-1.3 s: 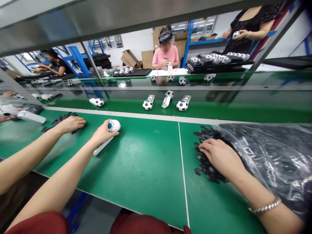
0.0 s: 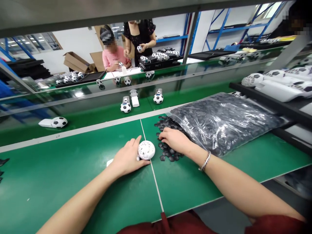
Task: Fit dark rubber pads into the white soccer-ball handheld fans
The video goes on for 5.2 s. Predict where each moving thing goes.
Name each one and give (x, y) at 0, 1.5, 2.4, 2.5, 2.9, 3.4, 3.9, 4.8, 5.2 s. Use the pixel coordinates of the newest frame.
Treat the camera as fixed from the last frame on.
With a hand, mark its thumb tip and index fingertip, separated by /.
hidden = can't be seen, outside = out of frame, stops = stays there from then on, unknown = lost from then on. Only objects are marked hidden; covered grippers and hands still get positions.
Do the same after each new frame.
white soccer-ball handheld fan: (145, 151) (142, 144) (144, 145) (144, 144) (142, 147) (143, 148) (142, 150) stops
dark rubber pad: hidden (158, 145) (147, 151) (146, 151) (139, 154) (138, 154) (136, 155) hidden hidden
dark rubber pad: hidden hidden hidden hidden hidden (157, 140) (151, 142) (147, 154) (145, 155)
left hand: (149, 160)/(140, 136) (144, 152)/(140, 134) (147, 152)/(143, 137) (147, 152)/(143, 137) (133, 151)/(144, 137) (132, 150)/(145, 137) (131, 150)/(146, 139) (145, 161)/(144, 139) (147, 161)/(144, 140)
right hand: (162, 139)/(160, 140) (159, 145)/(158, 146) (148, 151)/(144, 139) (148, 149)/(145, 139) (160, 138)/(159, 138) (159, 141)/(157, 142) (154, 143)/(152, 143) (150, 155)/(149, 156) (147, 155)/(148, 156)

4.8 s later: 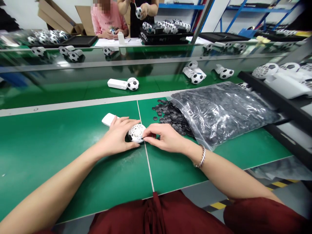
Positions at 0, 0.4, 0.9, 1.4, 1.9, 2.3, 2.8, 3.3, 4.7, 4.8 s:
white soccer-ball handheld fan: (136, 133) (136, 133) (136, 131) (136, 131) (134, 127) (136, 131) stops
dark rubber pad: (143, 138) (141, 139) (140, 138) (140, 137) (138, 133) (136, 139) (131, 140) (129, 140) hidden hidden
left hand: (140, 144)/(140, 122) (142, 145)/(140, 123) (141, 142)/(140, 123) (142, 140)/(141, 123) (140, 138)/(139, 121) (141, 143)/(142, 124) (138, 144)/(145, 126) (141, 144)/(144, 126) (139, 141)/(143, 126) (140, 141)/(143, 127)
right hand: (146, 139)/(145, 140) (143, 139)/(143, 140) (142, 139)/(145, 137) (142, 138)/(146, 136) (140, 134)/(144, 131) (155, 119)/(154, 119) (156, 119)/(153, 118) (154, 124)/(151, 123) (155, 115)/(156, 114) (160, 113)/(160, 111)

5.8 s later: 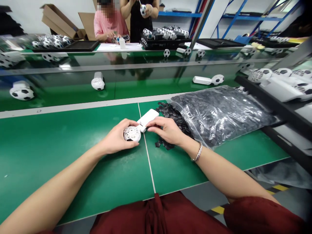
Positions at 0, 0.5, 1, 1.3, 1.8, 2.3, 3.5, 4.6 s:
white soccer-ball handheld fan: (135, 131) (136, 133) (135, 133) (132, 131) (86, 123) hidden (87, 125) (87, 125)
white soccer-ball handheld fan: (98, 82) (98, 82) (98, 82) (98, 82) (98, 82) (138, 77) (140, 133) (145, 137)
dark rubber pad: (147, 129) (141, 136) (139, 138) (136, 135) hidden hidden hidden hidden
left hand: (138, 142)/(139, 127) (141, 140)/(141, 129) (138, 140)/(140, 129) (132, 136)/(134, 127) (94, 122)/(86, 112) (138, 86)/(141, 76) (137, 139)/(137, 123) (136, 140)/(146, 127)
right hand: (148, 129)/(146, 128) (141, 137)/(142, 137) (139, 138)/(142, 138) (140, 134)/(144, 133) (161, 123)/(160, 121) (162, 123)/(159, 121) (155, 122)/(152, 123) (158, 120)/(158, 121)

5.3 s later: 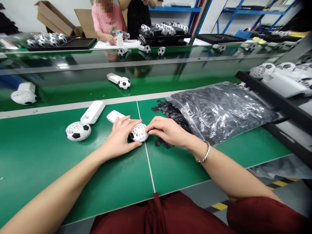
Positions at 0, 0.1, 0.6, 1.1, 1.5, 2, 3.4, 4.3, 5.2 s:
white soccer-ball handheld fan: (138, 133) (138, 132) (138, 133) (136, 132) (139, 134) (137, 133) (134, 131) (135, 131) (130, 130)
dark rubber pad: (146, 131) (145, 136) (144, 140) (141, 139) (142, 140) hidden hidden hidden hidden
dark rubber pad: hidden hidden hidden hidden hidden (155, 122) (140, 142) (141, 141) hidden
left hand: (140, 143)/(142, 122) (141, 143)/(142, 122) (142, 143)/(142, 123) (144, 141)/(141, 123) (145, 146)/(143, 125) (142, 144)/(146, 129) (142, 146)/(144, 125) (143, 145)/(144, 126) (133, 142)/(140, 127)
right hand: (150, 132)/(146, 132) (148, 136)/(145, 137) (147, 140)/(145, 140) (145, 139)/(147, 139) (156, 117)/(157, 118) (155, 124)/(154, 124) (143, 144)/(143, 145) (143, 141)/(145, 142) (162, 120)/(161, 121)

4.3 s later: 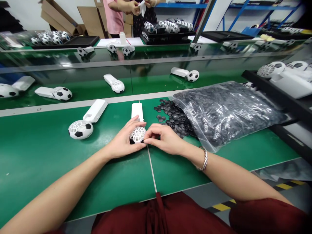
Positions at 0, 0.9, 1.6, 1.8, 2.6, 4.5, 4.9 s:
white soccer-ball handheld fan: (138, 131) (137, 130) (135, 130) (136, 130) (137, 132) hidden (178, 71)
white soccer-ball handheld fan: (116, 84) (116, 84) (116, 84) (116, 84) (116, 84) (221, 43) (185, 103)
dark rubber pad: hidden hidden (146, 130) (143, 131) (140, 138) hidden hidden
left hand: (145, 145)/(146, 125) (135, 141)/(142, 127) (134, 140)/(139, 126) (134, 140)/(139, 126) (140, 141)/(142, 128) (204, 58)/(202, 45) (163, 123)/(176, 93)
right hand: (146, 141)/(147, 142) (164, 120)/(163, 120) (148, 131)/(146, 131) (146, 134)/(143, 134) (142, 138)/(143, 139) unknown

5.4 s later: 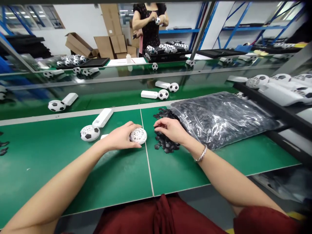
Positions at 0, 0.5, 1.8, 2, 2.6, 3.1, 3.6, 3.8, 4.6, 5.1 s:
dark rubber pad: hidden hidden (155, 130) (154, 129) (152, 130) (145, 137) (143, 139) (144, 140) (140, 144) (136, 143)
left hand: (142, 145)/(142, 127) (144, 144)/(140, 124) (132, 139)/(145, 127) (130, 139)/(145, 129) (130, 135)/(141, 124) (132, 138)/(143, 126) (144, 141)/(143, 126) (145, 142)/(144, 127) (143, 146)/(147, 130) (140, 145)/(146, 131)
right hand: (156, 129)/(154, 127) (146, 139)/(145, 140) (160, 130)/(159, 131) (155, 128)/(155, 131) (154, 131)/(151, 131) (148, 137)/(147, 137) (145, 138)/(148, 139) (146, 134)/(150, 135) (157, 132)/(158, 131) (153, 136)/(150, 137)

